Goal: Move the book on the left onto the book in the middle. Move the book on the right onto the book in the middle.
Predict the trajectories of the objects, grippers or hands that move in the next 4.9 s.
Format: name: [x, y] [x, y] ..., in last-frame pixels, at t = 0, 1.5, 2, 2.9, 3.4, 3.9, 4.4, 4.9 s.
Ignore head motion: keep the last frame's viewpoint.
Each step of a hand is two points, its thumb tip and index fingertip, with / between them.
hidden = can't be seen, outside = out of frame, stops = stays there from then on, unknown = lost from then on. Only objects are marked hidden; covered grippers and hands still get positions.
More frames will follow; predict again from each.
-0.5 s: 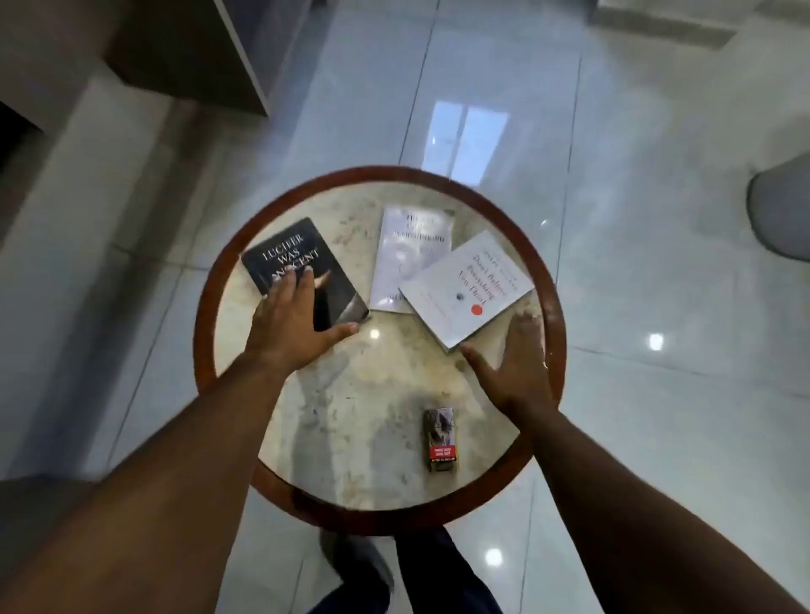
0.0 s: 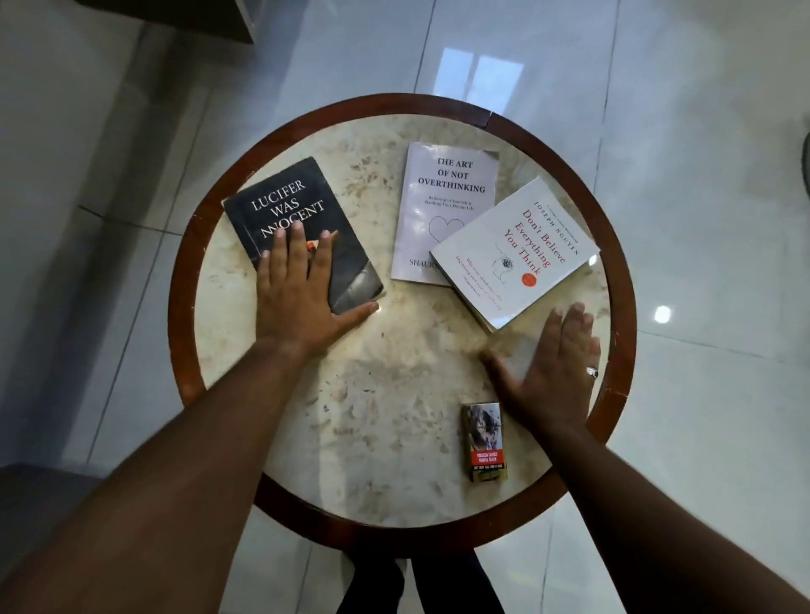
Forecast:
black book 'Lucifer Was Innocent': [304, 244] [269, 275] [269, 275] [269, 275] [269, 275] hidden hidden hidden
lavender book 'The Art of Not Overthinking': [443, 213] [443, 213] [447, 208] [399, 217] [274, 279] [286, 275] stops
left hand: [376, 301]/[321, 229] [457, 226]/[441, 185] [491, 223]/[443, 184] [451, 231]/[377, 142] [342, 268]/[227, 222] [347, 262]/[251, 235] [348, 265]/[256, 242] [550, 270]/[495, 198]
right hand: [485, 352]/[560, 310] [497, 367]/[546, 317] [490, 364]/[546, 322] [502, 361]/[562, 322] [506, 355]/[570, 313] [502, 363]/[564, 319] [502, 362]/[563, 319] [501, 363]/[562, 327]

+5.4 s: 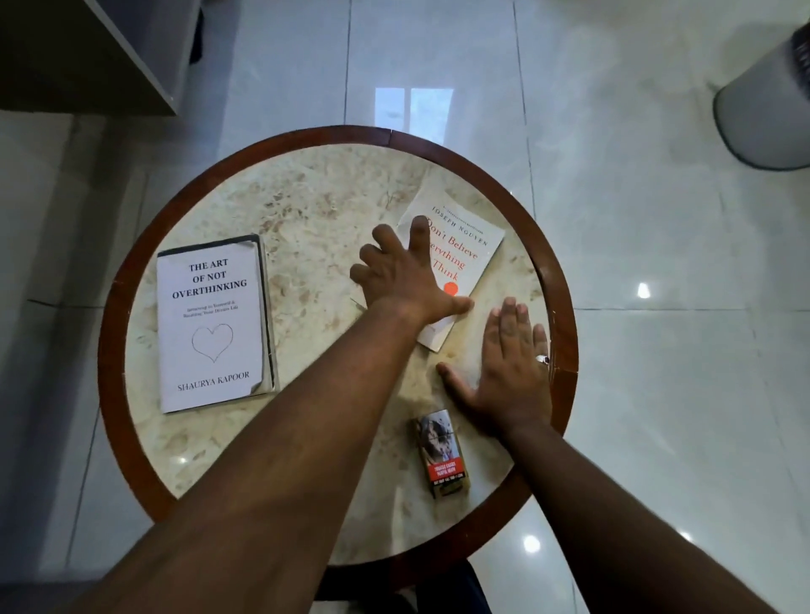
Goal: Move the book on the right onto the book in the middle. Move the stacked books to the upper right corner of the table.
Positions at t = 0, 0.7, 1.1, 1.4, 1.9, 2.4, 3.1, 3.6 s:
black book 'Lucifer Was Innocent': hidden hidden hidden hidden [244, 240] [239, 213] [366, 164] [421, 183]
lavender book 'The Art of Not Overthinking': [213, 324] hidden hidden hidden hidden [244, 229] hidden hidden
white book 'Don't Believe Everything You Think': [433, 266] [191, 330] [197, 332] [207, 331] [260, 327] [242, 285] [396, 248] [437, 258]
left hand: [471, 304]/[415, 226] [251, 320]/[126, 285] [245, 317]/[134, 317] [231, 306]/[163, 324] [232, 278]/[200, 321] [206, 258]/[193, 237] [355, 238]/[364, 256] [392, 261]/[392, 276]
right hand: [444, 363]/[500, 314] [445, 362]/[499, 309] [445, 363]/[501, 307] [418, 331]/[456, 310] [277, 271]/[297, 295] [308, 243]/[321, 218] [441, 202]/[436, 239] [467, 232]/[474, 250]

